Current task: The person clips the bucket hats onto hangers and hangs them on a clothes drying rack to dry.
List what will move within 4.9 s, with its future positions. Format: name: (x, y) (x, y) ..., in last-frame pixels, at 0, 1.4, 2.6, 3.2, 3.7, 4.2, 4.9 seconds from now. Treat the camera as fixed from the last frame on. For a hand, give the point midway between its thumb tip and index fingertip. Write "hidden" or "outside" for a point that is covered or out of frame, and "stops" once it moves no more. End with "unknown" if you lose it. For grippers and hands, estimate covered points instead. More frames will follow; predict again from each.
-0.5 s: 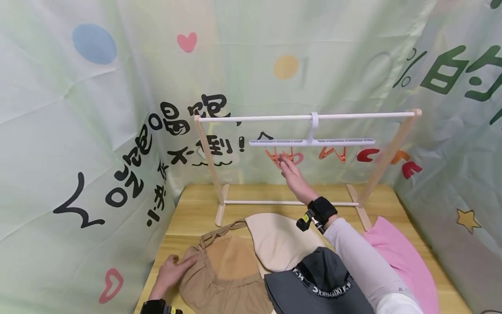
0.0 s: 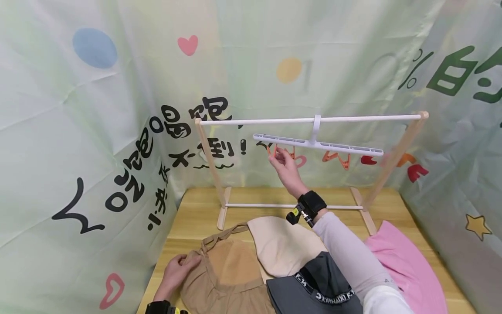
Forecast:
brown bucket hat: (227, 275) (227, 275) (225, 278) (218, 269) (215, 258) (229, 244) (239, 232)
white hanger with orange clips: (315, 145) (311, 145) (311, 146) (307, 142) (302, 142) (300, 143) (296, 143)
left hand: (196, 258) (202, 261) (200, 265) (194, 241) (205, 217) (225, 194) (247, 182)
right hand: (278, 152) (265, 147) (264, 145) (265, 156) (266, 163) (265, 167) (263, 168)

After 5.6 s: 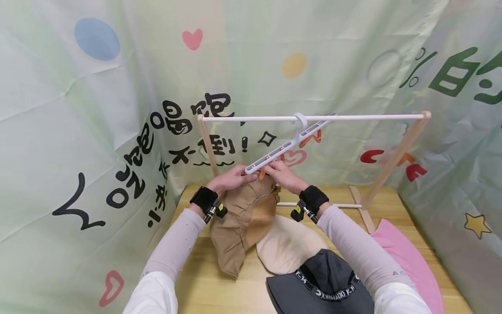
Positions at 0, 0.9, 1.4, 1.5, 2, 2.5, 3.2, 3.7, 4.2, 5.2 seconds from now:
brown bucket hat: (244, 218) (248, 217) (255, 217) (264, 203) stops
cream bucket hat: (289, 244) (289, 244) (289, 244) (289, 244) (289, 244) (289, 244) (298, 250) (298, 247) (296, 241) (306, 232)
left hand: (262, 178) (257, 176) (247, 176) (243, 177) (273, 170) (280, 159) (277, 155) (284, 156) stops
right hand: (266, 172) (258, 175) (281, 181) (288, 185) (318, 223) (323, 247) (322, 241) (319, 235) (315, 236) (323, 208)

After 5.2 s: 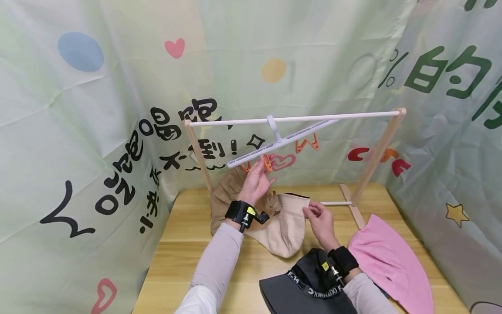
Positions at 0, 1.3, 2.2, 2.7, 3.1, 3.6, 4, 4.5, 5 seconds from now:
cream bucket hat: (282, 225) (299, 217) (308, 213) (309, 210) (303, 212) (298, 218) (294, 218) (288, 212) (284, 206)
white hanger with orange clips: (281, 142) (282, 142) (291, 144) (293, 144) (294, 145) (295, 143) (294, 144) (287, 143) (279, 141)
left hand: (270, 156) (273, 154) (282, 154) (282, 153) (282, 154) (282, 157) (279, 157) (279, 163) (282, 168)
right hand: (310, 206) (287, 180) (283, 168) (282, 164) (282, 162) (284, 170) (288, 181) (287, 194) (294, 204)

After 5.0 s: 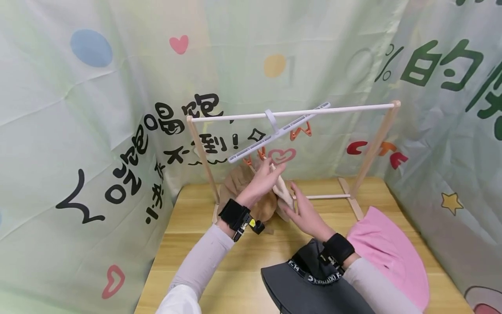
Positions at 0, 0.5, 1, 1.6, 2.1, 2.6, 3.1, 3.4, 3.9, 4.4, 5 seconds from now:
cream bucket hat: (283, 194) (287, 206) stops
dark gray bucket hat with lettered band: (313, 279) (313, 279) (314, 274) (315, 273) (317, 275) (313, 272) (312, 264) (318, 262) (331, 255) (332, 247) (330, 227)
left hand: (282, 160) (294, 152) (297, 142) (308, 139) (310, 135) (310, 139) (314, 144) (315, 148) (313, 149) (308, 151) (309, 150)
right hand: (293, 194) (326, 228) (320, 252) (285, 275) (284, 283) (285, 265) (290, 241) (298, 232) (318, 213) (325, 198) (318, 176)

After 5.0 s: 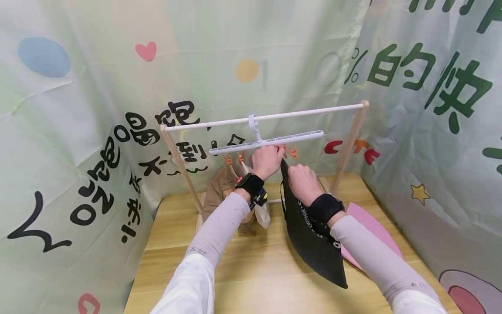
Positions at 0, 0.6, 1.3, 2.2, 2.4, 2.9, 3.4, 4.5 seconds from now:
dark gray bucket hat with lettered band: (311, 227) (302, 221) (285, 214) (287, 202) stops
pink bucket hat: (370, 230) (370, 230) (370, 230) (370, 230) (370, 230) (375, 241) (376, 241) (359, 228)
left hand: (287, 152) (283, 153) (285, 154) (296, 158) (295, 152) (301, 149) (300, 145) (298, 143)
right hand: (298, 177) (288, 165) (283, 173) (321, 208) (343, 221) (349, 241) (378, 237) (364, 220)

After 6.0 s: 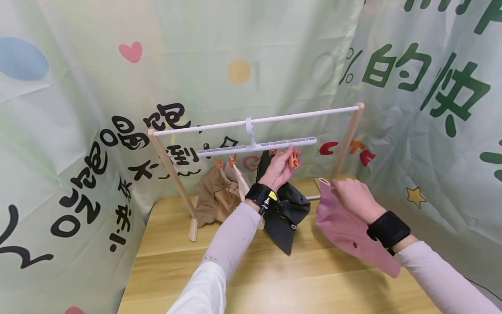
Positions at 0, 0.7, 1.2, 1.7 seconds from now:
pink bucket hat: (351, 229) (330, 219) (321, 215) (318, 215)
right hand: (338, 191) (308, 179) (303, 175) (304, 171)

